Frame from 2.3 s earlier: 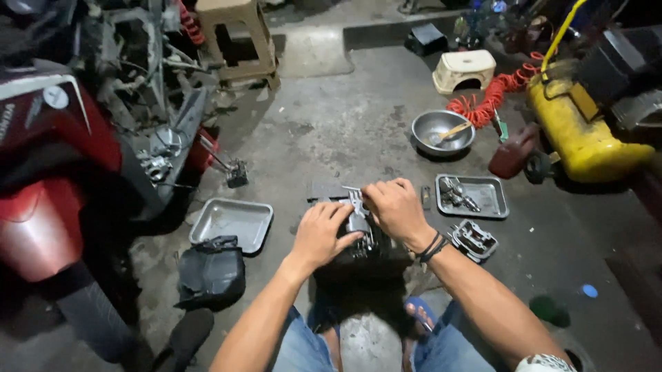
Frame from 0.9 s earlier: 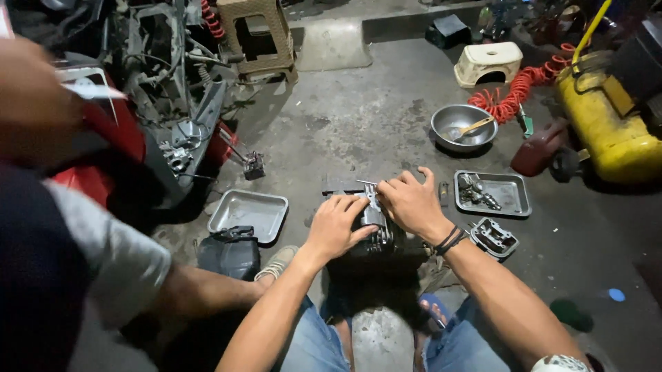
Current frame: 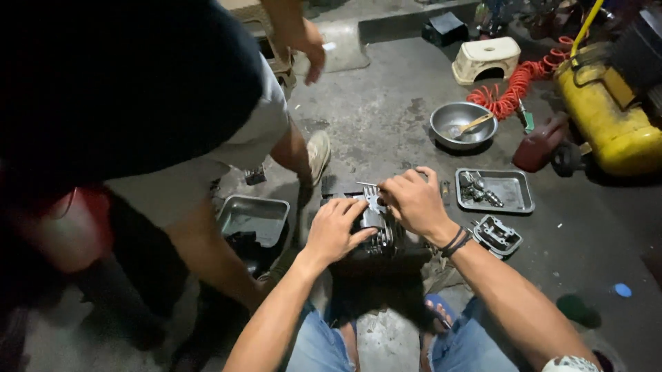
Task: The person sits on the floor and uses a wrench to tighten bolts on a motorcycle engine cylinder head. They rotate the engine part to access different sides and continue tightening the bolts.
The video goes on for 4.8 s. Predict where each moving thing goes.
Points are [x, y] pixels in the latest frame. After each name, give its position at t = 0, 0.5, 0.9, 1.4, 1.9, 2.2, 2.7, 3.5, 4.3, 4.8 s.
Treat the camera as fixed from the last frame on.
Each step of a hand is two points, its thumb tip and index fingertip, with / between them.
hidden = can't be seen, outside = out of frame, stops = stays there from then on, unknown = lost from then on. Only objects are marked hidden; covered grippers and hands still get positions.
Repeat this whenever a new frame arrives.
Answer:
right hand: [385, 195]/[387, 192] [381, 193]/[385, 194] [381, 182]/[387, 188] [379, 185]/[387, 189] [380, 190]/[386, 194] [381, 194]/[385, 195] [384, 187]/[385, 186] [389, 189]/[390, 186] [404, 185]/[400, 181] [398, 185]/[392, 184]

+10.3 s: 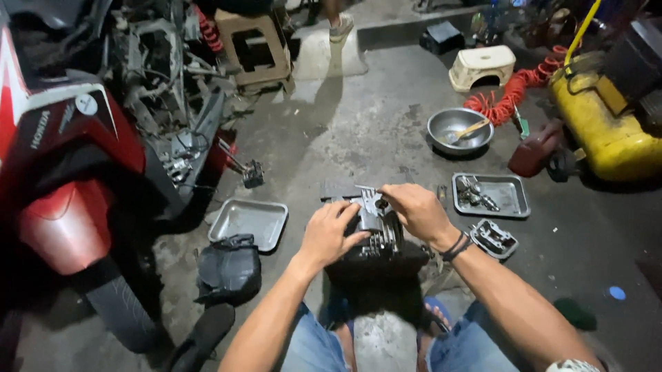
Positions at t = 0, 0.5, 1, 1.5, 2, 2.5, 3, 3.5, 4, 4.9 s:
finned metal cylinder head: [376, 221] [375, 223] [375, 222] [376, 223] [376, 222] [377, 224] [376, 222] [376, 217] [374, 208] [366, 209]
left hand: [365, 237]/[359, 207] [365, 235]/[358, 206] [366, 235]/[359, 205] [367, 236]/[360, 208] [368, 236]/[360, 207] [367, 238]/[361, 208] [368, 238]/[361, 207] [366, 234]/[359, 203] [371, 237]/[362, 189] [363, 245]/[349, 196]
right hand: [390, 198]/[381, 188] [391, 197]/[383, 187] [390, 198]/[381, 189] [389, 199]/[379, 193] [387, 195]/[382, 191] [384, 194]/[381, 192] [387, 193]/[383, 192] [425, 170]/[427, 164] [435, 181]/[437, 175] [423, 188]/[427, 180]

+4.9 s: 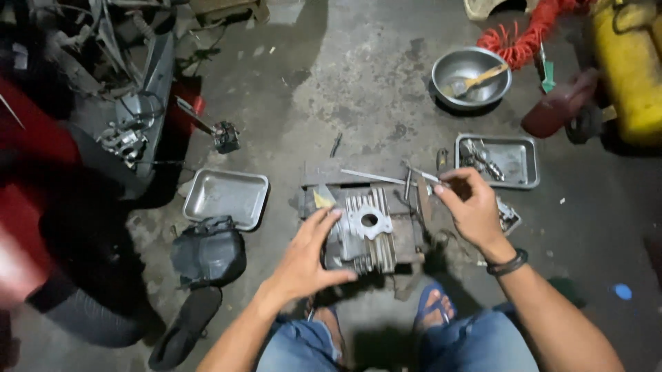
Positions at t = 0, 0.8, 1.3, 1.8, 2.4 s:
finned metal cylinder head: [361, 230] [348, 242] [338, 239] [334, 235] [329, 236]
small slim metal wrench: [426, 176] [435, 186] [433, 184] [430, 186] [428, 190]
left hand: [356, 280]/[339, 211] [339, 241]/[333, 241] [295, 242]/[298, 238] [283, 231]/[288, 227] [272, 211]/[278, 217]
right hand: [437, 190]/[443, 179] [449, 199]/[453, 187] [451, 196]/[453, 187] [448, 198]/[451, 188] [440, 200]/[444, 188]

